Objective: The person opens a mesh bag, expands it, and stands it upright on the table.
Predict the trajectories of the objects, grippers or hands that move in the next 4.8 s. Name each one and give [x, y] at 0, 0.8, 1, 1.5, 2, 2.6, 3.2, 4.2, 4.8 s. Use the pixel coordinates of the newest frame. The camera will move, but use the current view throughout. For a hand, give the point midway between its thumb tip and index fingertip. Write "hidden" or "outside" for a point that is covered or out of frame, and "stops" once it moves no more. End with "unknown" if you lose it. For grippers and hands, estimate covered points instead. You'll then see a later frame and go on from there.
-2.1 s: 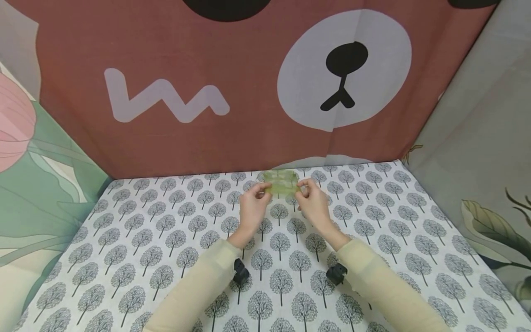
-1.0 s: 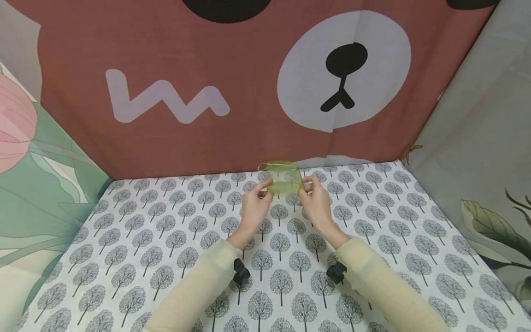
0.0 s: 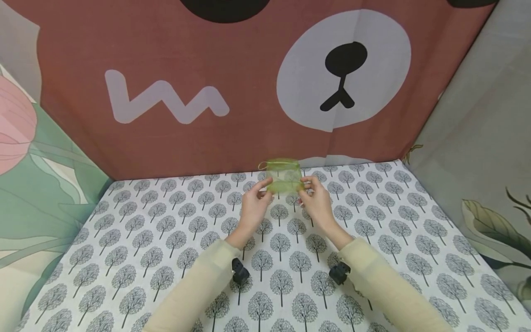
left hand: [273, 185] [270, 183] [269, 183] [274, 187] [277, 187] [275, 186] [274, 186] [276, 189] [282, 195]

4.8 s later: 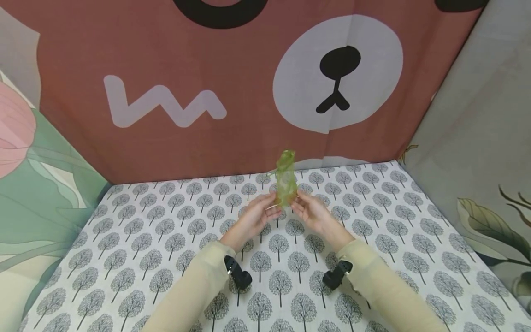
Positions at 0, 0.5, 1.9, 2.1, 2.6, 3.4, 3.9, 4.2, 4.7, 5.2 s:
green mesh drawstring bag: [286, 180] [283, 184] [282, 190] [282, 191] [280, 187] stops

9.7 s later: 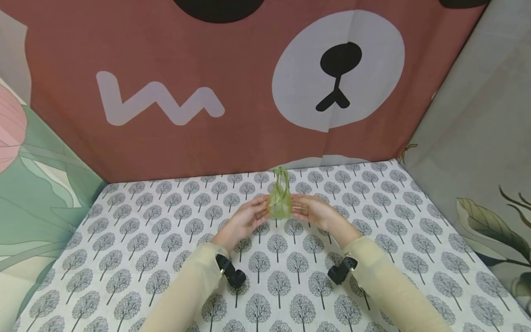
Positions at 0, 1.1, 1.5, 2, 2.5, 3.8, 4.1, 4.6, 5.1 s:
green mesh drawstring bag: [280, 196] [280, 198] [278, 206] [280, 211] [280, 211] [282, 212] [280, 211] [277, 204] [275, 201]
left hand: [270, 200] [272, 203] [272, 207] [273, 202] [276, 195] [279, 210] [273, 214] [264, 207] [260, 202]
right hand: [293, 198] [292, 203] [291, 207] [291, 207] [291, 195] [287, 210] [288, 210] stops

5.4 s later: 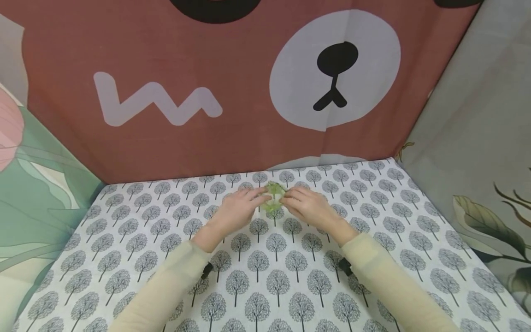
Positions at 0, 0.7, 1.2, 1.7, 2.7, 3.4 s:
green mesh drawstring bag: [273, 199] [271, 202] [270, 203] [271, 202] [276, 208] [280, 212]

